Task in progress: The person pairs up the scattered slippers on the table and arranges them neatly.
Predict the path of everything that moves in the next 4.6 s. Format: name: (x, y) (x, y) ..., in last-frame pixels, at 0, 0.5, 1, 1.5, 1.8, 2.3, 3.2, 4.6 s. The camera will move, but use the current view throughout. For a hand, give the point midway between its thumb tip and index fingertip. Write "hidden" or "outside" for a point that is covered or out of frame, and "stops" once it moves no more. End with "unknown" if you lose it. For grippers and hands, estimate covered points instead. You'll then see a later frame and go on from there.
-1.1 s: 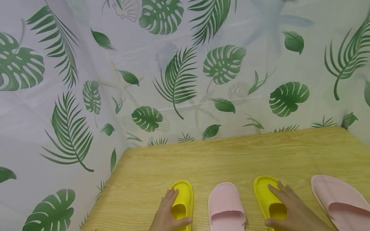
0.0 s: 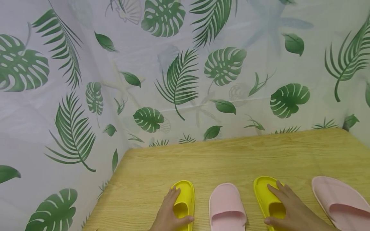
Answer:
yellow slipper: (277, 208) (276, 207) (275, 206) (275, 205) (274, 204) (273, 204) (272, 202) (270, 200)

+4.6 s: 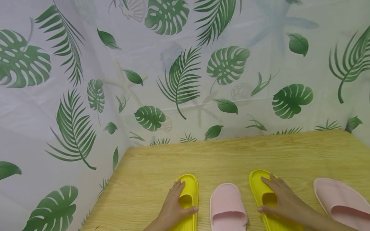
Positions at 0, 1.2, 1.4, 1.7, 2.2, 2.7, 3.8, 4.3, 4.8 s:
yellow slipper: (185, 205) hidden hidden (186, 203) (186, 202) (187, 201) (188, 200) stops
yellow slipper: (271, 201) (270, 198) (269, 198) (269, 197) (269, 196) (268, 195) (268, 194) (268, 194) hidden

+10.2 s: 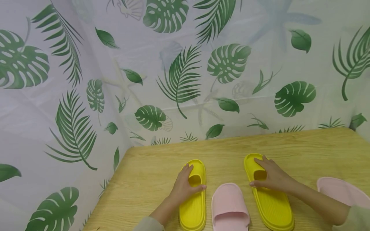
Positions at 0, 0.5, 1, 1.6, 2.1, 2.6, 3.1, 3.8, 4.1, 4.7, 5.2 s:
right hand: (253, 167) (253, 167) (252, 166) (252, 166) (252, 164) (253, 163) (253, 167) (254, 173) (256, 177) (260, 192) (264, 201)

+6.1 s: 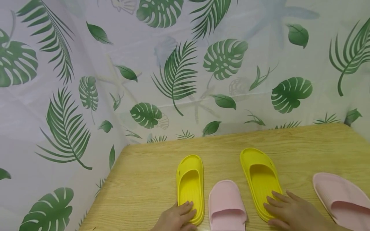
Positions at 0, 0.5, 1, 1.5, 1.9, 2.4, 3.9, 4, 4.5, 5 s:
yellow slipper: (262, 182) (263, 182) (263, 182) (262, 181) (261, 180) (260, 179) (258, 178) (258, 178) (257, 176) (256, 174)
left hand: (202, 209) (202, 210) (202, 210) (202, 209) (202, 208) (202, 207) (203, 205) (203, 205) (203, 203) (204, 201)
right hand: (264, 207) (265, 209) (264, 210) (264, 209) (263, 208) (263, 206) (261, 202) (261, 202) (259, 200) (258, 199)

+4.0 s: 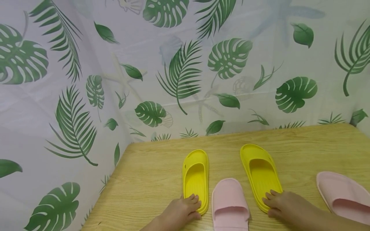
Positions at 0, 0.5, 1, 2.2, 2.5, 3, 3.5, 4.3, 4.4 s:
yellow slipper: (195, 180) (196, 179) (196, 178) (198, 176) (198, 174) (198, 174) (198, 173) stops
yellow slipper: (261, 176) (260, 175) (259, 173) (255, 170) (254, 169) (253, 168) stops
left hand: (206, 202) (206, 201) (207, 199) (207, 197) (208, 195) (208, 195) (208, 194) (209, 191) (209, 190)
right hand: (264, 200) (262, 199) (262, 198) (258, 193) (257, 192) (258, 191) (257, 190) stops

